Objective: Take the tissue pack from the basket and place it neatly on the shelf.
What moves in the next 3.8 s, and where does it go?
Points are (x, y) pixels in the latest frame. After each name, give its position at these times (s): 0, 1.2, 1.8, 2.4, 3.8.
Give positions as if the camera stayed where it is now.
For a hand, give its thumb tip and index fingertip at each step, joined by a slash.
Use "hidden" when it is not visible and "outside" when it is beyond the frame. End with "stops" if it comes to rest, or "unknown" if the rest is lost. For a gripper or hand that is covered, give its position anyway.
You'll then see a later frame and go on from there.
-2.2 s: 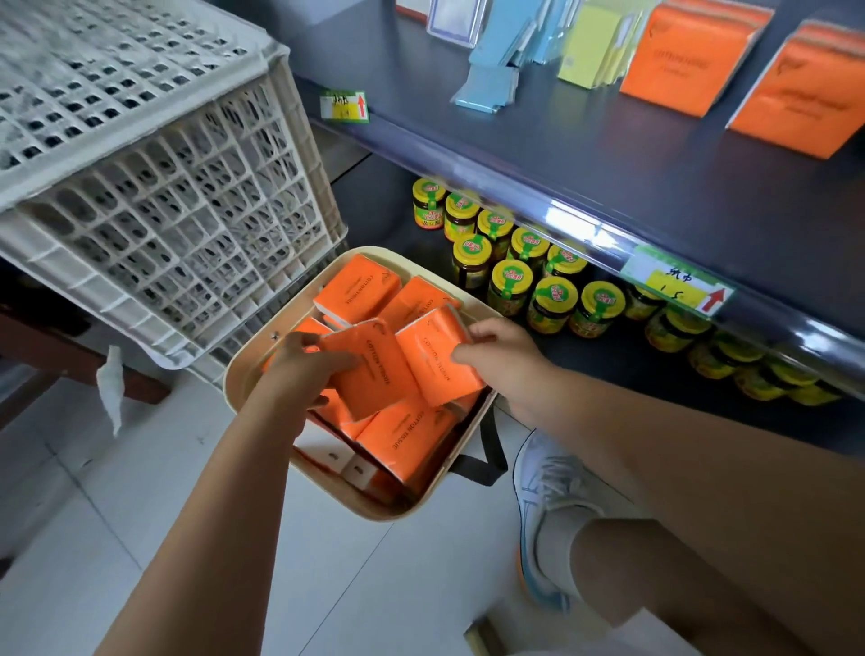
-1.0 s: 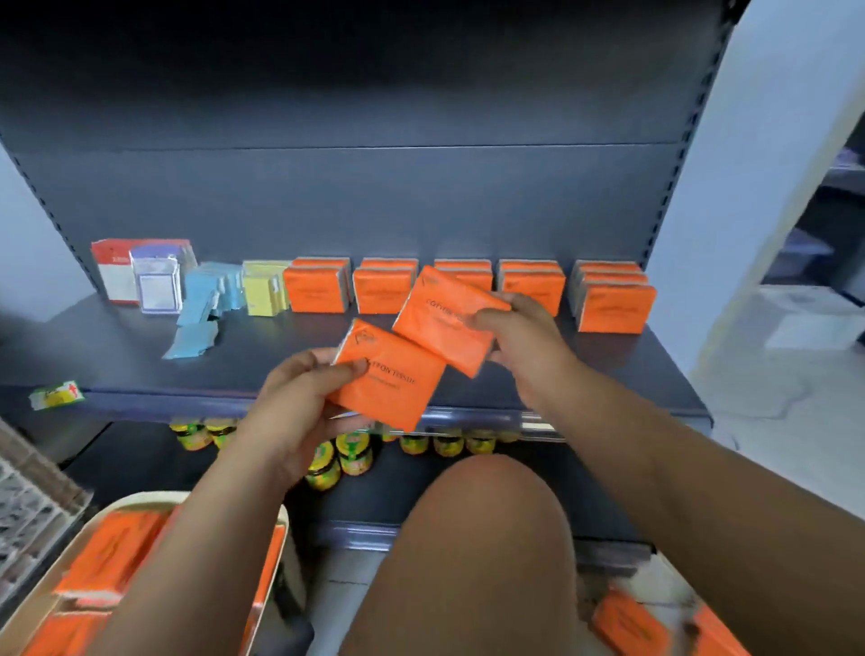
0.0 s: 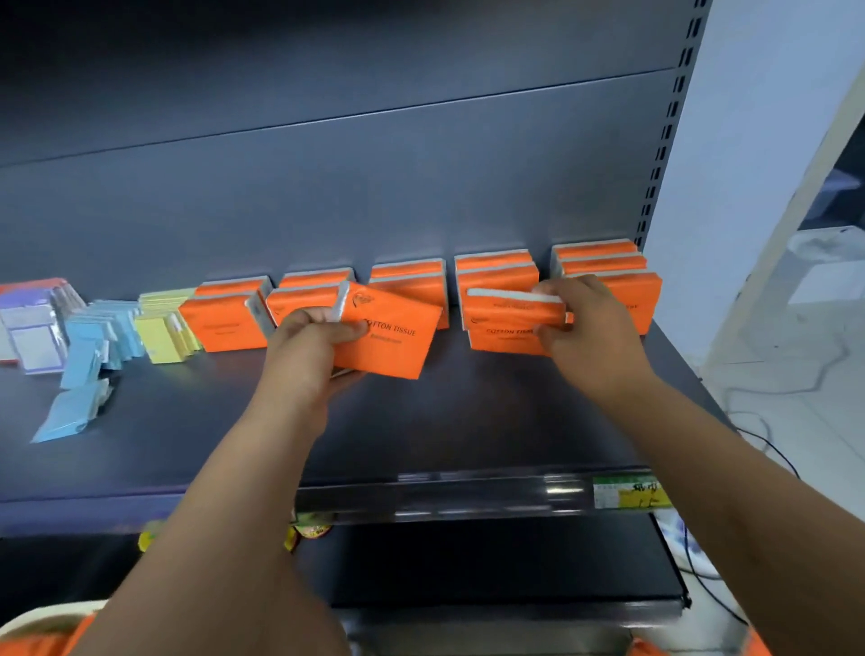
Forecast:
orange tissue pack: (387, 331) (396, 321) (406, 321) (403, 323) (401, 327)
orange tissue pack: (515, 322) (490, 314) (507, 312) stops
left hand: (364, 327)/(350, 320) (372, 326)/(363, 310) (379, 332)/(380, 315) (355, 333)/(362, 311) (12, 484)/outside
right hand: (549, 329)/(539, 289) (506, 309)/(491, 288) (417, 352)/(432, 309) (418, 352)/(419, 331) (95, 452)/(126, 367)

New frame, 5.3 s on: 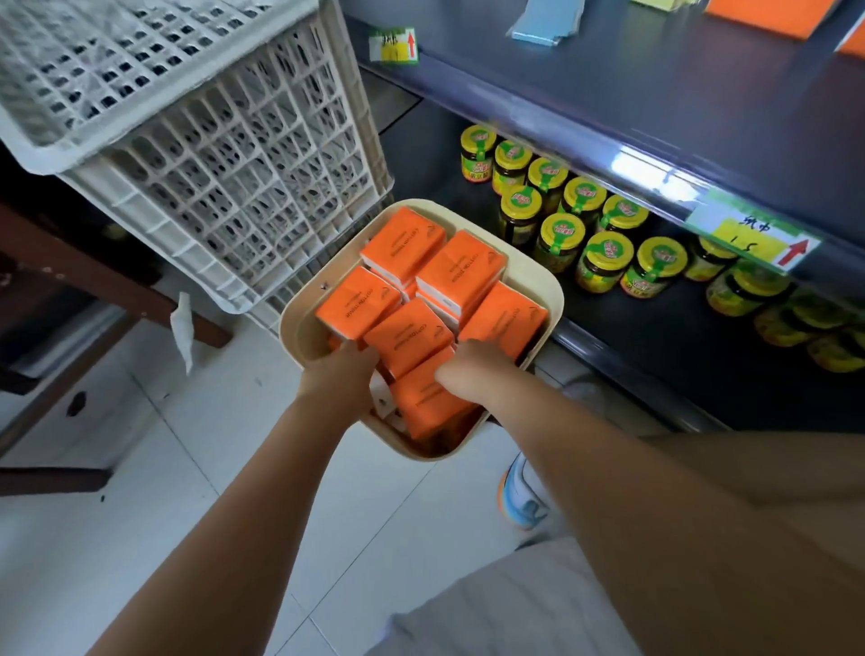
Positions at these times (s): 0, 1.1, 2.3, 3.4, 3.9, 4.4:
orange tissue pack: hidden (431, 273) outside (720, 12) (721, 4) (728, 23)
orange tissue pack: (430, 395) (515, 188) outside outside outside outside
left hand: (371, 394)/(375, 367) (426, 233)/(404, 250) outside outside outside outside
right hand: (443, 368)/(451, 375) (513, 207)/(530, 182) outside outside outside outside

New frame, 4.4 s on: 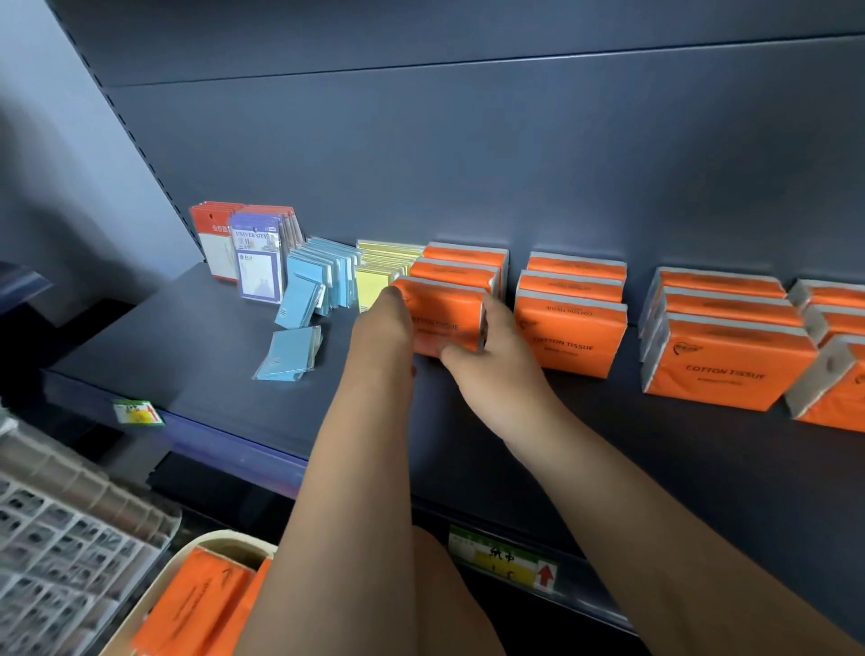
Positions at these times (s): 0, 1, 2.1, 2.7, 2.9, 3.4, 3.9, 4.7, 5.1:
orange tissue pack: hidden hidden hidden outside outside outside outside outside (358, 623)
orange tissue pack: outside outside outside outside outside outside outside outside (438, 540)
left hand: (394, 291)/(409, 309) (424, 280)/(445, 320) outside outside outside outside outside outside outside/(320, 617)
right hand: (440, 347)/(446, 296) (445, 347)/(474, 301) outside outside outside outside outside (246, 644)/(278, 610) (477, 525)/(481, 494)

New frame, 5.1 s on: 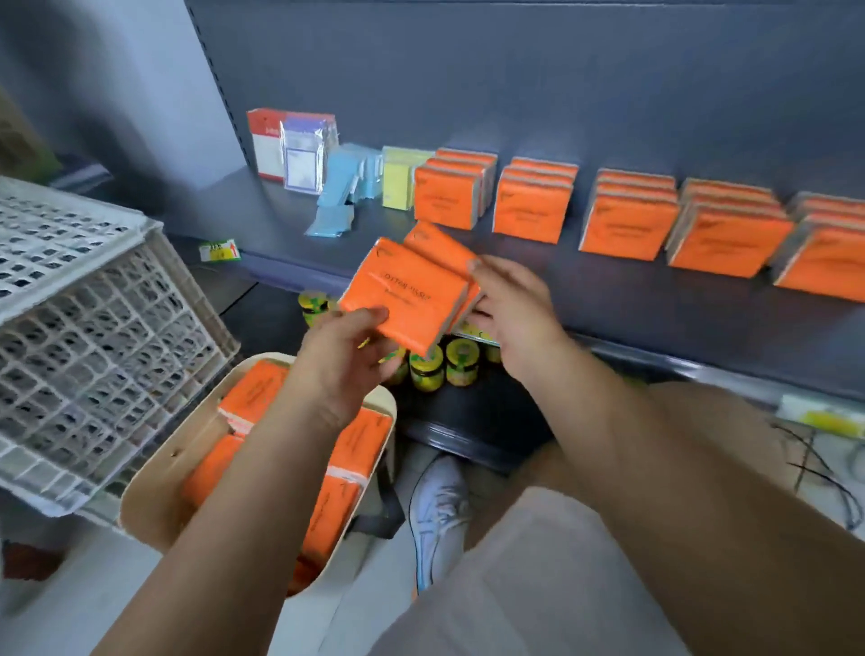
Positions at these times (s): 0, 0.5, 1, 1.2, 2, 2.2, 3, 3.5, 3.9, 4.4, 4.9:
orange tissue pack: (404, 295) (680, 263) (838, 272) (841, 281) (790, 306) (788, 300) (744, 253) (733, 253) (744, 251) stops
orange tissue pack: (447, 264) (740, 229) outside outside (858, 280) (852, 279) (864, 283) stops
left hand: (386, 312)/(381, 301) (656, 254)/(655, 249) (830, 265)/(837, 245) (826, 279)/(841, 256) (793, 287)/(780, 269) (790, 286)/(779, 263) (727, 259)/(736, 239) (750, 252)/(715, 235) (748, 241)/(730, 234) (749, 246)/(751, 241) (720, 247)/(672, 222)
right hand: (469, 266)/(471, 263) (789, 236)/(779, 240) outside outside outside outside (845, 246)/(833, 228) (793, 263)/(801, 232) (794, 266)/(804, 234) (796, 263)/(801, 240) (752, 261)/(763, 232)

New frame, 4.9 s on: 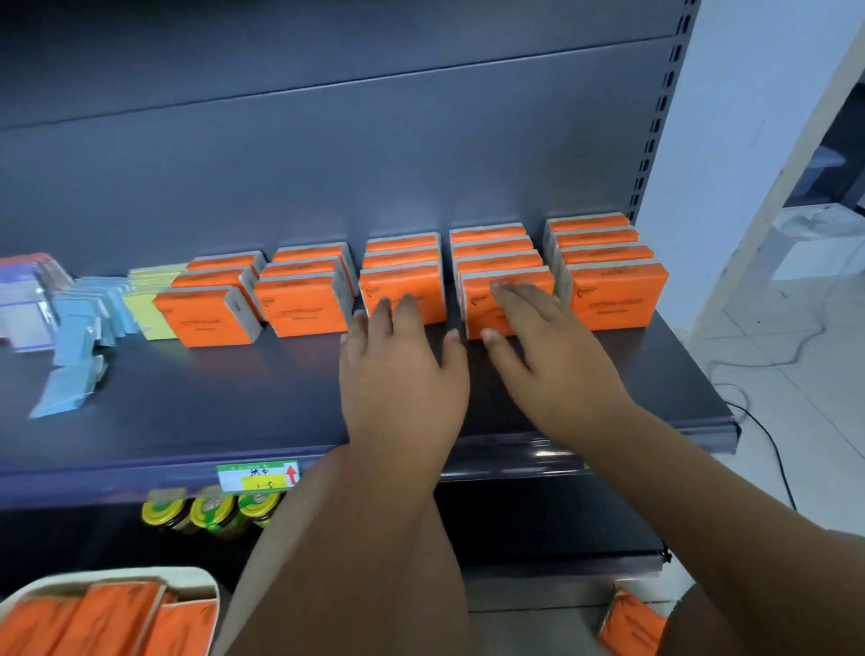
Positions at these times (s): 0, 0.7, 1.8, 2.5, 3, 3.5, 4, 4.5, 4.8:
orange tissue pack: (34, 628) hidden outside outside outside outside outside (121, 385) (242, 308)
orange tissue pack: (111, 619) hidden (60, 653) hidden hidden (50, 635) outside (215, 297) (386, 305)
left hand: (449, 332)/(410, 306) outside outside outside unknown
right hand: (490, 332)/(498, 292) outside/(41, 423) outside/(86, 646) unknown

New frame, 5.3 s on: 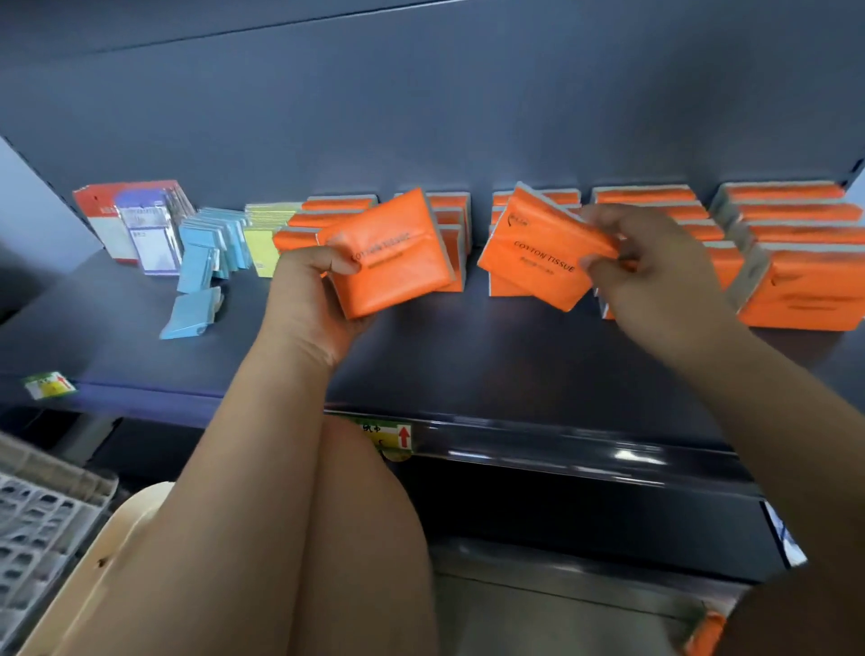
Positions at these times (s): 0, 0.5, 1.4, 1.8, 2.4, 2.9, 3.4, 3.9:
orange tissue pack: (388, 253) (387, 279) (424, 292) (415, 292) (408, 285) stops
orange tissue pack: (546, 249) (539, 282) stops
left hand: (353, 277)/(362, 237) (357, 287)/(364, 241) (387, 307)/(392, 267) (383, 291)/(373, 267) (379, 267)/(365, 264) (394, 272)/(380, 281) (386, 311)/(361, 305) (11, 521)/outside
right hand: (590, 258)/(584, 210) (575, 277)/(559, 237) (519, 282)/(505, 276) (465, 323)/(459, 309) (428, 322)/(418, 299) (427, 334)/(436, 289) (420, 309)/(436, 275) (111, 495)/(161, 398)

